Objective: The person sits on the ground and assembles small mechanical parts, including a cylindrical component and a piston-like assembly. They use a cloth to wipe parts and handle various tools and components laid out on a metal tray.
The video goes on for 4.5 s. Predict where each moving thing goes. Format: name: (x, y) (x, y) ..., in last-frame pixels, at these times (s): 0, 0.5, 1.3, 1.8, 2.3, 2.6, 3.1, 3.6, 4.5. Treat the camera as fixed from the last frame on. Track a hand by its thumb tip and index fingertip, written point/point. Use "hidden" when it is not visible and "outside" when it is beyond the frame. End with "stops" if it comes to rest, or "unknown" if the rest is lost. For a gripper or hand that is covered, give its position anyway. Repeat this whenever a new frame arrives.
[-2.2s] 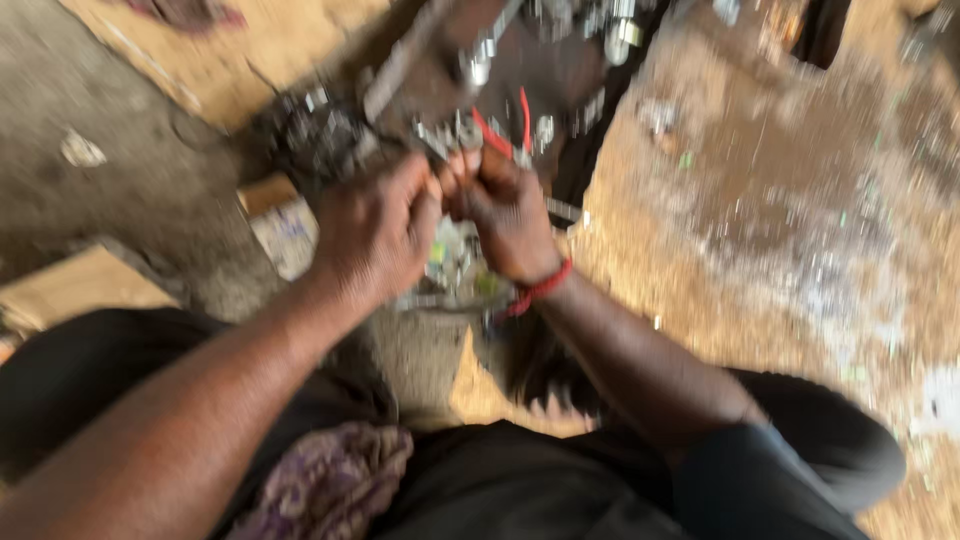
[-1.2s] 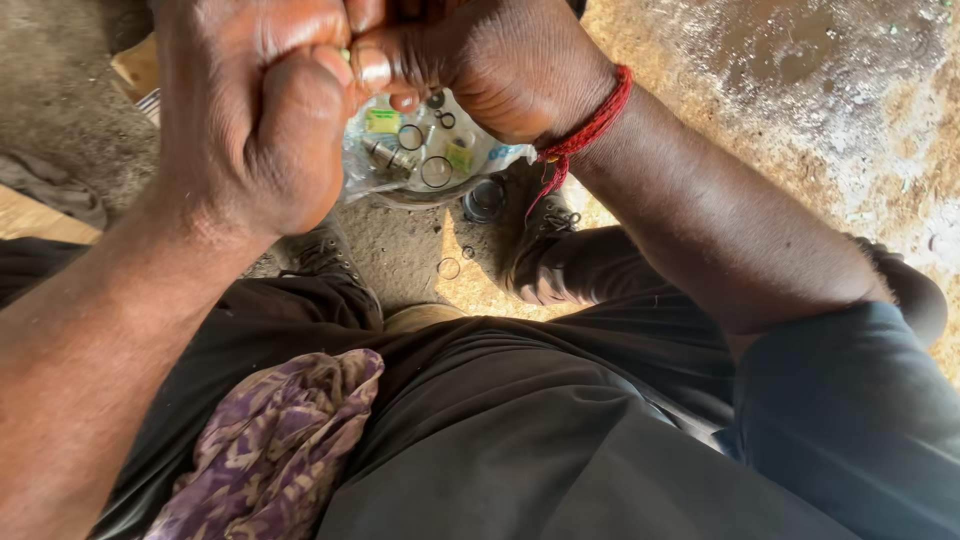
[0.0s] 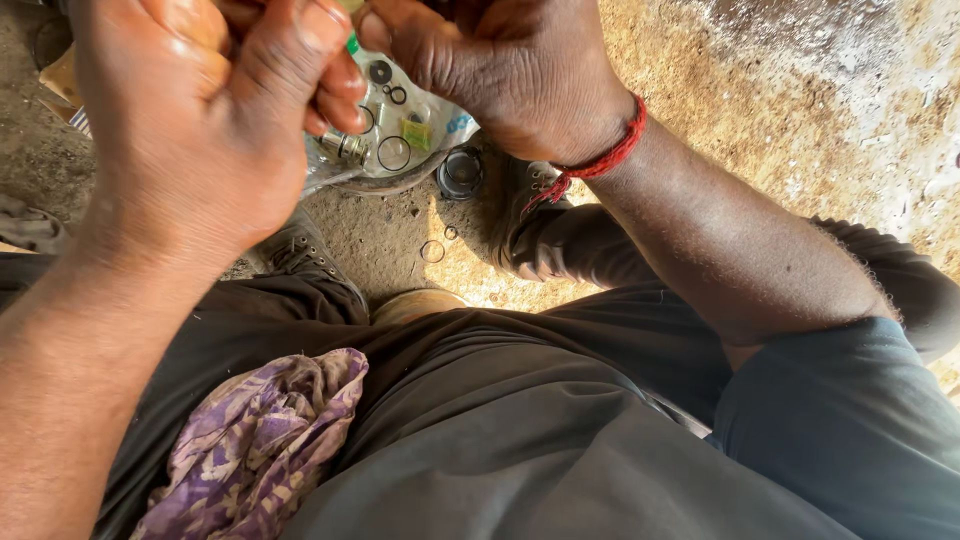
brass cylindrical sleeve: (350, 4) (343, 23) (316, 23) outside outside outside outside outside outside
clear plastic bag: (387, 123) (387, 123) (387, 123) (387, 123) (375, 111) (352, 101) (404, 81) (406, 140) (406, 140)
left hand: (318, 15)/(324, 42) (355, 64)/(340, 45) (318, 48)/outside outside outside outside/(230, 43) (264, 18)/(243, 38) (292, 17)/outside (333, 31)/outside
right hand: (391, 41)/(395, 38) (397, 63)/(389, 51) outside (485, 93)/(504, 41) (463, 67)/(468, 50) (374, 64)/(370, 18) (410, 15)/outside (518, 25)/(526, 13) (487, 149)/(488, 145)

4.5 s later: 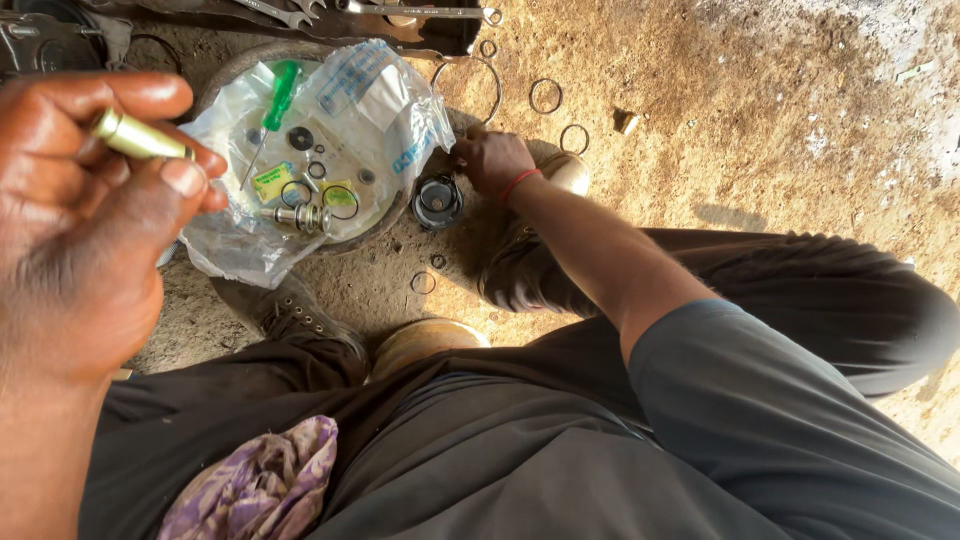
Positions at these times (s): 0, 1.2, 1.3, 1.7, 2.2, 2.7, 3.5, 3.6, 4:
brass cylindrical sleeve: (142, 138) (122, 168) (136, 168) (192, 160) (231, 147) (209, 142) hidden hidden hidden
small black O-ring: hidden hidden outside (252, 90) (239, 111) (225, 130) hidden hidden hidden
left hand: (191, 171)/(161, 113) (177, 195)/(196, 156) (170, 195)/(193, 153) (216, 202)/(198, 190) (248, 177)/(226, 142) (238, 178)/(223, 158) (94, 232)/(183, 254) (84, 235)/(162, 275) (136, 236)/(131, 284)
right hand: (463, 164)/(464, 158) outside/(344, 31) outside (276, 66)/(255, 63) (265, 107)/(254, 88) (243, 122)/(253, 117) (213, 213)/(186, 177) (211, 246)/(166, 207) (208, 265)/(205, 234)

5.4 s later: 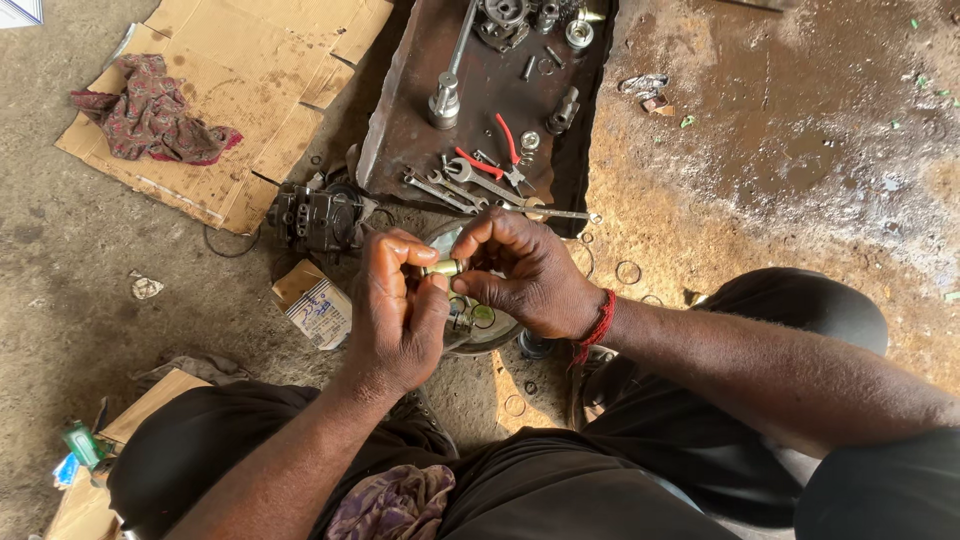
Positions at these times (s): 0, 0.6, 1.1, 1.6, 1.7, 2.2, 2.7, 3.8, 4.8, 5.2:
brass cylindrical sleeve: (441, 268) (429, 214) (344, 211) hidden hidden hidden hidden hidden hidden hidden
purple patterned cloth: (393, 503) (393, 503) outside (311, 263) (396, 286) (365, 261) (336, 236) (480, 224) (259, 288) (272, 288)
clear plastic bag: (473, 305) (473, 305) (473, 305) (473, 305) (473, 305) (473, 305) (473, 305) (473, 305) (393, 305) (437, 291)
left hand: (432, 281)/(423, 260) (412, 230)/(396, 226) (323, 217)/(325, 213) (350, 241)/(337, 217) (343, 245)/(332, 251) (328, 227)/(322, 229) (256, 220)/(256, 213) (276, 216)/(281, 194) (188, 238)/(204, 198) (163, 246)/(182, 199)
right hand: (460, 290)/(460, 260) (456, 310)/(450, 290) (375, 508)/(360, 507) (343, 246)/(335, 223) (390, 201)/(387, 197) (397, 309)/(402, 302) (411, 182)/(406, 188) (362, 140)/(351, 149) (424, 335)/(384, 313) (531, 263)/(530, 260)

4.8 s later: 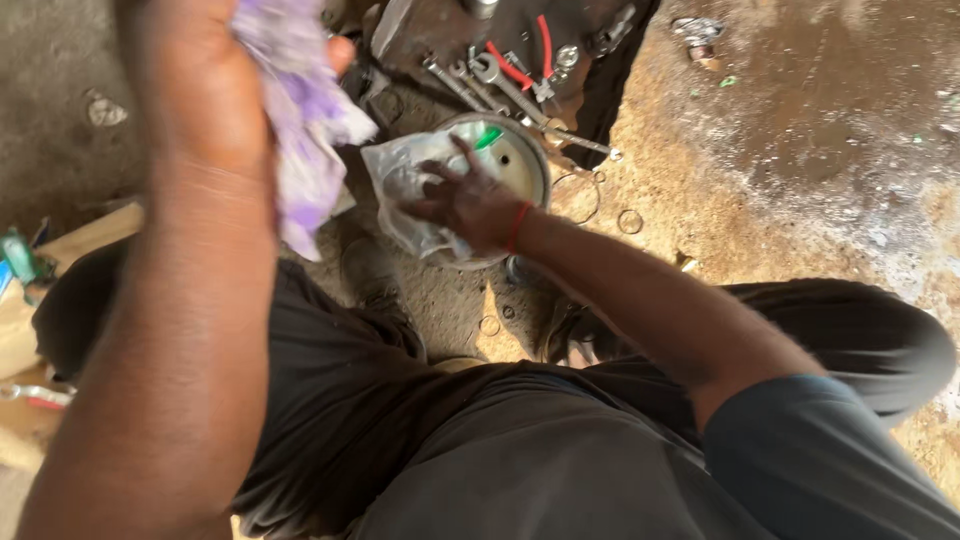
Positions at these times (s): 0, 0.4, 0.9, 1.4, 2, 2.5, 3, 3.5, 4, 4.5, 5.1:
purple patterned cloth: (305, 112) (317, 116) (331, 112) (347, 81) (426, 173) (260, 382) (361, 437) stops
clear plastic bag: (427, 192) (471, 191) (471, 212) (471, 212) (471, 212) (471, 212) (471, 212) (457, 228) (473, 218) (511, 220) (511, 220)
steel piston assembly with spring: (463, 229) (463, 229) (463, 229) (461, 216) (450, 154) (728, 59) (545, 194) (309, 105) (87, 100) (102, 112) (417, 121)
small yellow-green blade packet: (449, 198) (449, 198) (449, 198) (449, 198) (449, 198) (449, 198) (449, 198) (449, 198) (449, 198) (474, 173) (532, 114)
left hand: (224, 9)/outside (189, 8)/outside (218, 19)/outside outside (409, 64)/(422, 96) (259, 392)/(282, 349) (391, 288)/(318, 201) (411, 145)/(392, 140) (401, 141)/(373, 99) (397, 144)/(369, 95) (486, 190)/(466, 141)
right hand: (439, 240)/(400, 206) (565, 189)/(564, 186) (475, 226)/(470, 213) (459, 229)/(469, 202) (443, 171)/(445, 141) (520, 99)/(532, 55) (439, 183)/(435, 128) (422, 220)/(416, 197) (477, 188)/(488, 188) (458, 219)/(459, 205) (547, 123)/(539, 121)

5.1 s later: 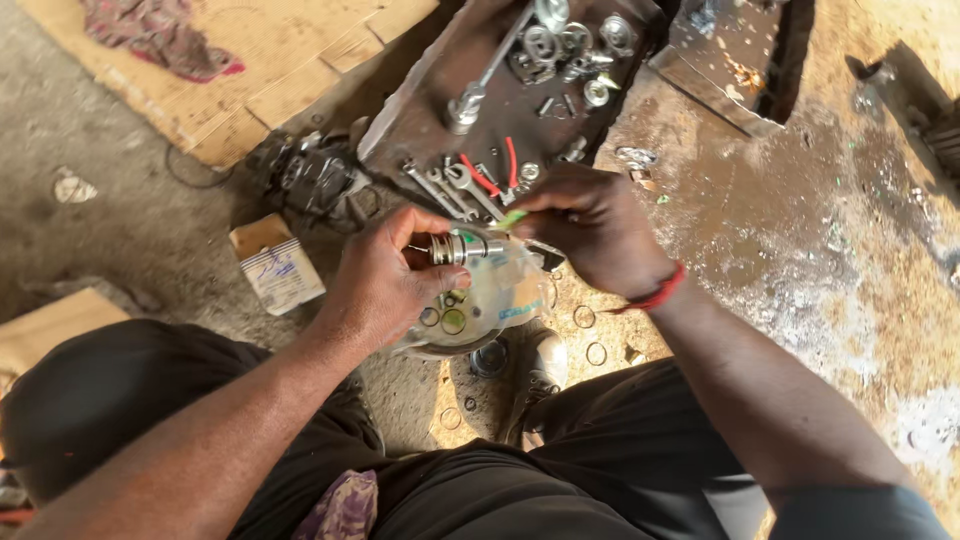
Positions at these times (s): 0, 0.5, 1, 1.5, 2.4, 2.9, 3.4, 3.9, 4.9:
steel piston assembly with spring: (454, 247) (461, 248) (461, 251) (462, 255) (461, 254) (454, 246) (456, 252) (471, 257) (484, 253)
small yellow-green blade packet: (510, 219) (491, 229) (486, 232) (484, 239) (503, 236) (499, 257) (469, 296) stops
left hand: (463, 276)/(446, 233) (463, 277)/(454, 235) (465, 280)/(453, 241) (464, 287)/(450, 245) (461, 284)/(446, 248) (436, 271)/(435, 236) (447, 277)/(441, 240) (448, 248)/(446, 260) (454, 275)/(452, 241)
right hand: (518, 222)/(512, 221) (497, 232)/(500, 227) (498, 228)/(499, 229) (494, 242)/(501, 233) (514, 237)/(521, 233) (503, 254)/(503, 258) (508, 256)/(491, 230) (493, 286)/(493, 259) (505, 276)/(501, 234)

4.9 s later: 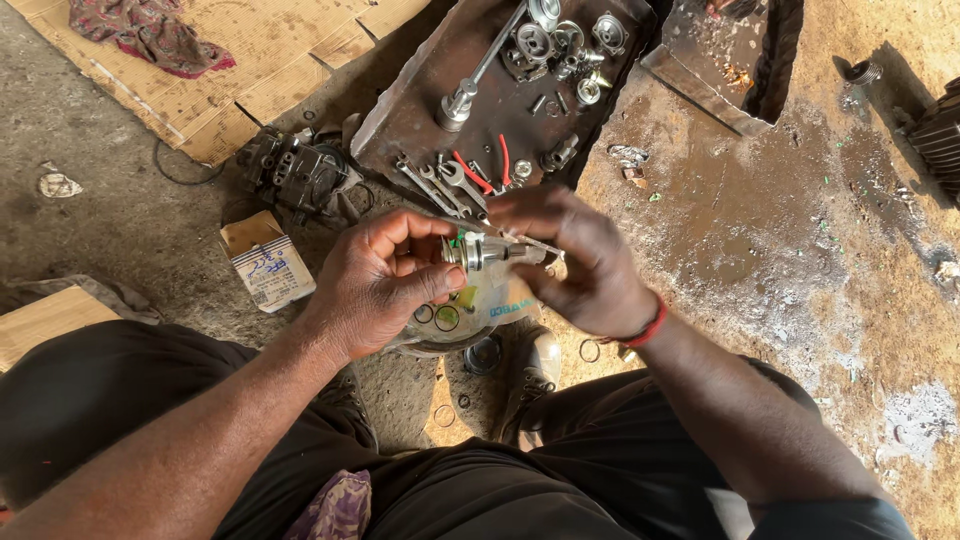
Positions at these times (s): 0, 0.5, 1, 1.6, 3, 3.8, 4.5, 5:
steel piston assembly with spring: (485, 252) (485, 273) (495, 295) (491, 296) (436, 303) (484, 202) (527, 232) (483, 210)
dark metal cylinder housing: (559, 154) (559, 154) (559, 154) (559, 154) (562, 138) (710, 122) (578, 197) (534, 197)
left hand: (454, 272)/(453, 239) (473, 298)/(468, 272) (464, 266)/(477, 308) (463, 262)/(455, 323) (426, 331)/(407, 289) (463, 232)/(449, 195) (514, 276)/(497, 221) (492, 243)/(462, 192)
right hand: (505, 275)/(502, 233) (492, 282)/(478, 251) (498, 319)/(495, 284) (493, 321)/(494, 284) (562, 128)/(571, 103) (771, 133)/(744, 107) (640, 165)/(569, 160) (603, 174)/(539, 163)

